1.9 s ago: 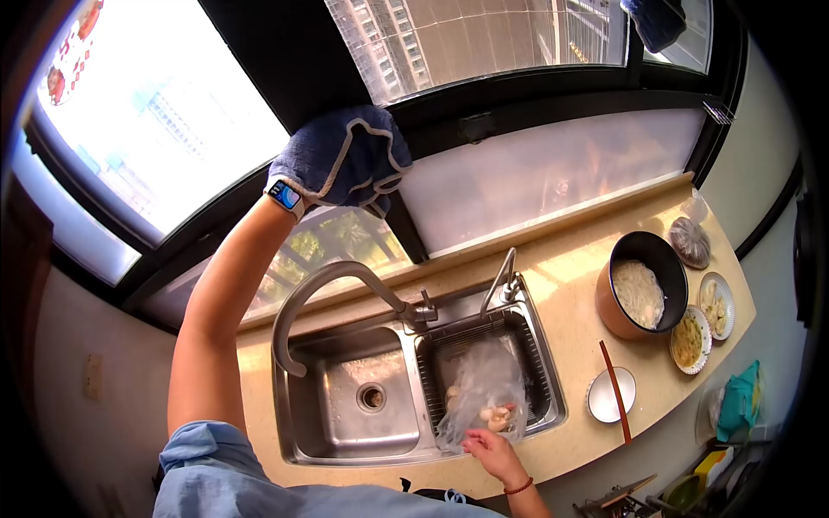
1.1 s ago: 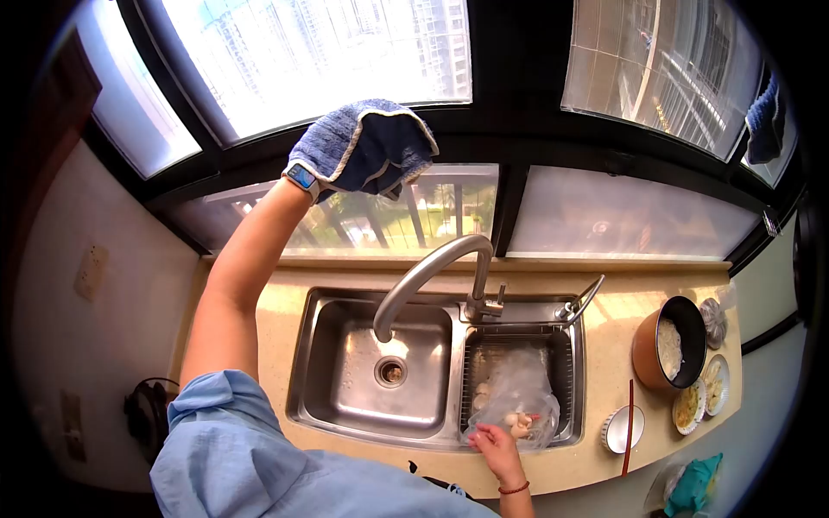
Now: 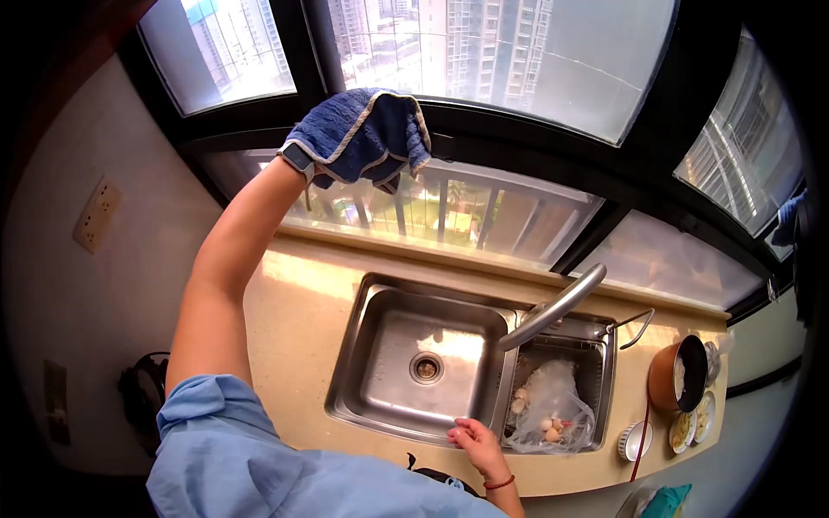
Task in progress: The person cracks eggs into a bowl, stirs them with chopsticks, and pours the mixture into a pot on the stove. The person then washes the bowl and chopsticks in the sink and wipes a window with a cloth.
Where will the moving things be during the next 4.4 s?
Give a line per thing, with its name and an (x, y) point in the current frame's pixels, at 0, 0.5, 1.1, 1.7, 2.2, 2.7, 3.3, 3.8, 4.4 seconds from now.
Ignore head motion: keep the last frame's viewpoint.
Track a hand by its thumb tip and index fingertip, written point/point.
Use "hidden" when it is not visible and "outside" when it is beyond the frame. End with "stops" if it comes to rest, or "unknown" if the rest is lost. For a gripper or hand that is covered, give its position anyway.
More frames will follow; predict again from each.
blue cloth with white trim: (363, 136) (373, 150) (281, 148) (243, 143) (191, 145) (219, 138) (227, 140) (197, 142) (260, 130)
left hand: (403, 148)/(413, 129) (410, 133)/(406, 121) (299, 122)/(292, 115) (253, 124)/(249, 108) (196, 124)/(192, 120) (227, 122)/(226, 114) (229, 125)/(228, 115) (194, 127)/(191, 120) (279, 115)/(280, 101)
right hand: (457, 431)/(455, 423) (467, 435)/(465, 427) (439, 421)/(441, 412) (380, 390)/(385, 385) (333, 374)/(341, 370) (332, 385)/(341, 383) (338, 382)/(346, 380) (330, 383)/(337, 381) (339, 395)/(348, 391)

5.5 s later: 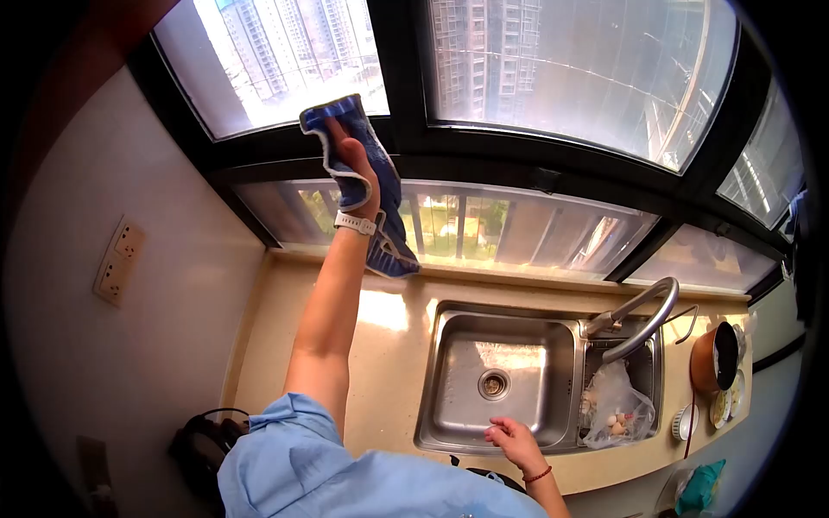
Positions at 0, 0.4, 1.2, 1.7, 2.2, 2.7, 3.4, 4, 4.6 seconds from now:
blue cloth with white trim: (367, 175) (454, 255) (662, 492) (702, 449) (754, 316) (771, 235) (766, 230) (721, 201) (761, 195)
left hand: (347, 139)/(327, 112) (340, 234)/(338, 127) (642, 493)/(651, 456) (693, 460)/(715, 431) (714, 247)/(730, 194) (692, 210)/(713, 154) stops
right hand: (491, 430)/(491, 422) (502, 394)/(516, 361) (693, 508)/(683, 505) (687, 469)/(694, 443) (756, 319)/(759, 307) (767, 236)/(770, 236) (766, 243)/(768, 232) (719, 217)/(720, 215) (747, 203)/(755, 196)

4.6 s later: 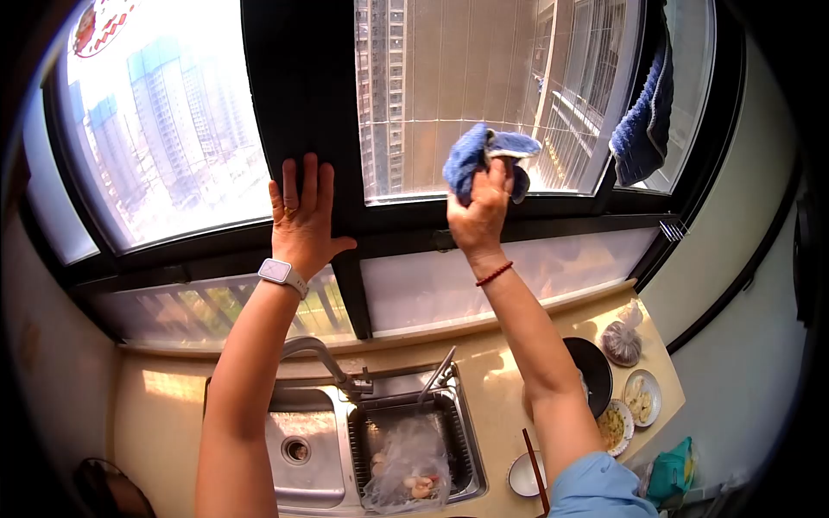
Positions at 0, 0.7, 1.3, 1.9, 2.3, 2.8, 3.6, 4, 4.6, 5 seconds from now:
blue cloth with white trim: (482, 158) (443, 56) (459, 85) (473, 158) (572, 202) (493, 208) (622, 155) (566, 218) (557, 224) (522, 228)
right hand: (453, 185)/(466, 167) (418, 97)/(412, 57) (436, 120)/(430, 90) (465, 189)/(468, 166) (564, 215)/(576, 192) (464, 228)/(475, 212) (609, 163)/(618, 157) (544, 228)/(560, 211) (540, 226)/(561, 216) (492, 237)/(514, 219)

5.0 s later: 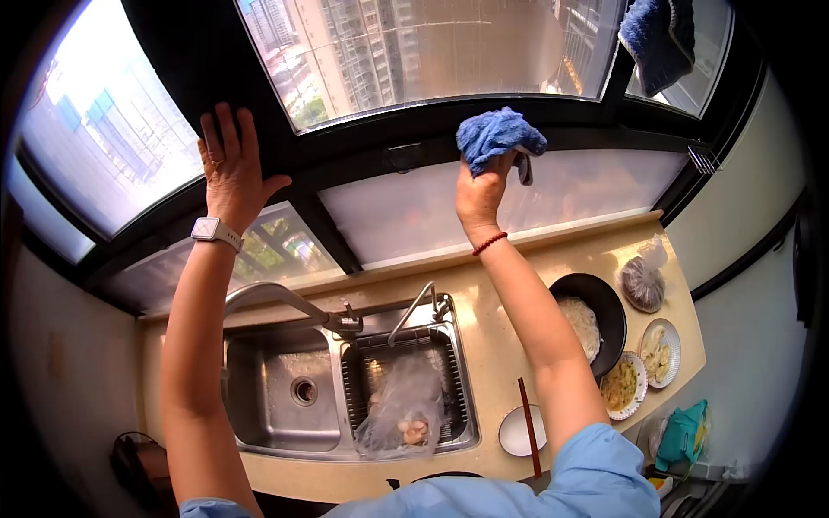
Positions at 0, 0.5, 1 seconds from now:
blue cloth with white trim: (499, 139) (403, 123) (284, 187)
left hand: (284, 175)/(240, 109) (235, 210)/(213, 140) (153, 335)/(132, 305)
right hand: (462, 152)/(486, 129) (405, 150)/(384, 120) (298, 197)/(281, 201)

